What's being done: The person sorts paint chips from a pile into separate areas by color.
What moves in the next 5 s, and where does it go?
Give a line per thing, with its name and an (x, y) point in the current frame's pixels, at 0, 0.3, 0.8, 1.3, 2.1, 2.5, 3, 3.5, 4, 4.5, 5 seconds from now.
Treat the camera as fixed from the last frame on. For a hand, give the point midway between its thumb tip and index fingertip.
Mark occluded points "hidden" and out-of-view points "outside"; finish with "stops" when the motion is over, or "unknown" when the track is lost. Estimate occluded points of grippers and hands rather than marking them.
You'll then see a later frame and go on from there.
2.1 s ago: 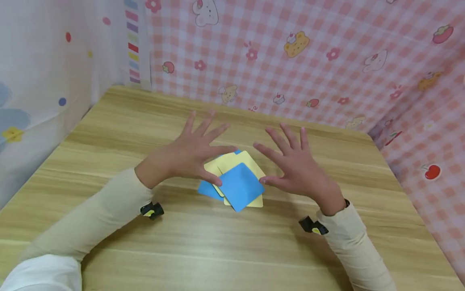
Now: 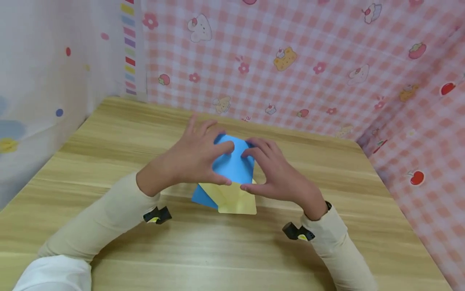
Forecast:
blue paint chip: (234, 160) (243, 165) (305, 181) (308, 193) (283, 193) stops
yellow paint chip: (231, 192) (231, 192) (231, 192) (231, 192) (231, 192) (231, 192) (234, 178) (231, 176) (242, 146) (209, 142) (171, 169)
left hand: (230, 167) (239, 173) (299, 183) (301, 191) (239, 155) (218, 159) (235, 187) (227, 185) (235, 161) (203, 157) (164, 177)
right hand: (242, 171) (252, 176) (308, 190) (305, 197) (277, 173) (260, 164) (240, 184) (238, 186) (255, 164) (225, 159) (183, 177)

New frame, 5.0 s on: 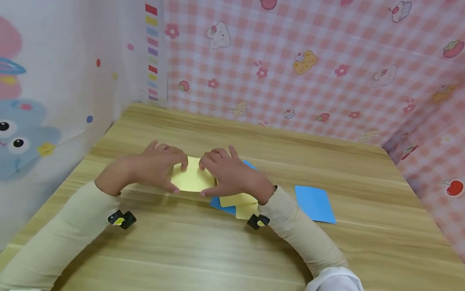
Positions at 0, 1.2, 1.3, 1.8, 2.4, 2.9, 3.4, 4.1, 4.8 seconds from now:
yellow paint chip: (193, 175) (186, 192) (186, 192) (186, 192) (186, 192) (186, 192) hidden hidden hidden
yellow paint chip: (235, 199) (235, 199) (235, 199) (238, 191) (253, 157) (204, 161) (186, 189) stops
left hand: (183, 180) (246, 170) (248, 171) (234, 193) (243, 168) (197, 171) (184, 192) (198, 162) (237, 177)
right hand: (201, 181) (266, 169) (267, 171) (245, 193) (263, 169) (217, 170) (199, 192) (225, 164) (256, 180)

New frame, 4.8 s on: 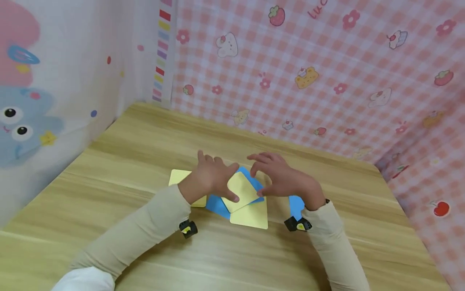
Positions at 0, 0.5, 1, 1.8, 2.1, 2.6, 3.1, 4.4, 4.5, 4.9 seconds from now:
yellow paint chip: (240, 192) (245, 194) (250, 182) (199, 164) (191, 185) (195, 185) stops
blue paint chip: (258, 198) (258, 198) (258, 198) (258, 198) (258, 198) (258, 198) (258, 198) (272, 179) (287, 184) (329, 205)
left hand: (236, 182) (241, 198) (240, 189) (188, 174) (181, 190) (208, 174) (244, 180) (261, 184) (275, 188) (314, 203)
right hand: (254, 185) (244, 194) (251, 186) (207, 174) (196, 189) (219, 172) (266, 176) (271, 186) (285, 192) (321, 209)

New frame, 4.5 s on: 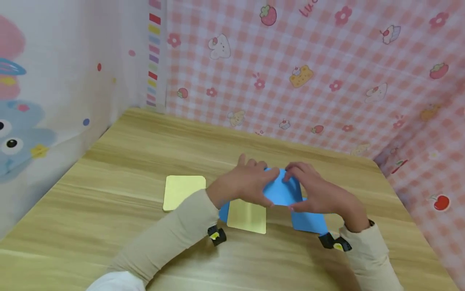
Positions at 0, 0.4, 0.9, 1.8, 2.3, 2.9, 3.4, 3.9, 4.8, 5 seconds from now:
blue paint chip: (282, 188) (328, 206) (316, 216) (319, 212) stops
yellow paint chip: (247, 216) (247, 216) (247, 216) (247, 216) (255, 212) (254, 220) (252, 221) (249, 217) (253, 197) (252, 180)
left hand: (273, 189) (313, 202) (306, 213) (227, 178) (236, 212) (241, 214) (240, 216) (242, 209) (245, 200) (241, 188)
right hand: (282, 193) (320, 208) (308, 214) (277, 181) (255, 214) (250, 216) (248, 217) (246, 212) (249, 201) (251, 190)

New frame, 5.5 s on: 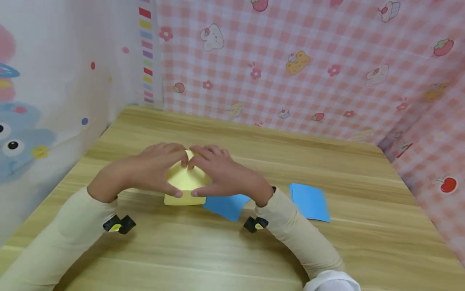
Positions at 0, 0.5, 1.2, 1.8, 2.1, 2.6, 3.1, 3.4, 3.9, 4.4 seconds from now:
yellow paint chip: (187, 174) (186, 184) (170, 178) stops
blue paint chip: (226, 205) (226, 205) (226, 205) (229, 197) (231, 201) (230, 202) (229, 192) (228, 191) (228, 189) (227, 186)
left hand: (187, 180) (187, 185) (220, 186) (219, 200) (222, 201) (222, 205) (217, 195) (222, 196) (217, 192) (220, 193)
right hand: (193, 180) (199, 177) (249, 180) (241, 194) (241, 195) (243, 205) (247, 194) (242, 194) (242, 192) (240, 187)

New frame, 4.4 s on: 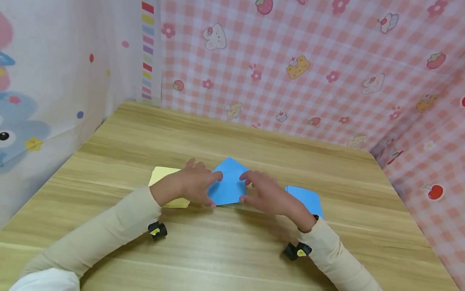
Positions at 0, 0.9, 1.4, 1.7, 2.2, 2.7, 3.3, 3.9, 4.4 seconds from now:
blue paint chip: (227, 187) (231, 187) (289, 178) (322, 192) (311, 207) (307, 200) stops
blue paint chip: (231, 165) (231, 165) (231, 165) (231, 165) (231, 165) (231, 165) (234, 178) (236, 178) (248, 159)
left hand: (217, 193) (225, 190) (280, 183) (310, 195) (306, 203) (245, 154) (226, 176) (228, 180) (242, 164)
right hand: (238, 188) (237, 193) (293, 186) (321, 197) (315, 206) (297, 167) (248, 187) (245, 181) (261, 161)

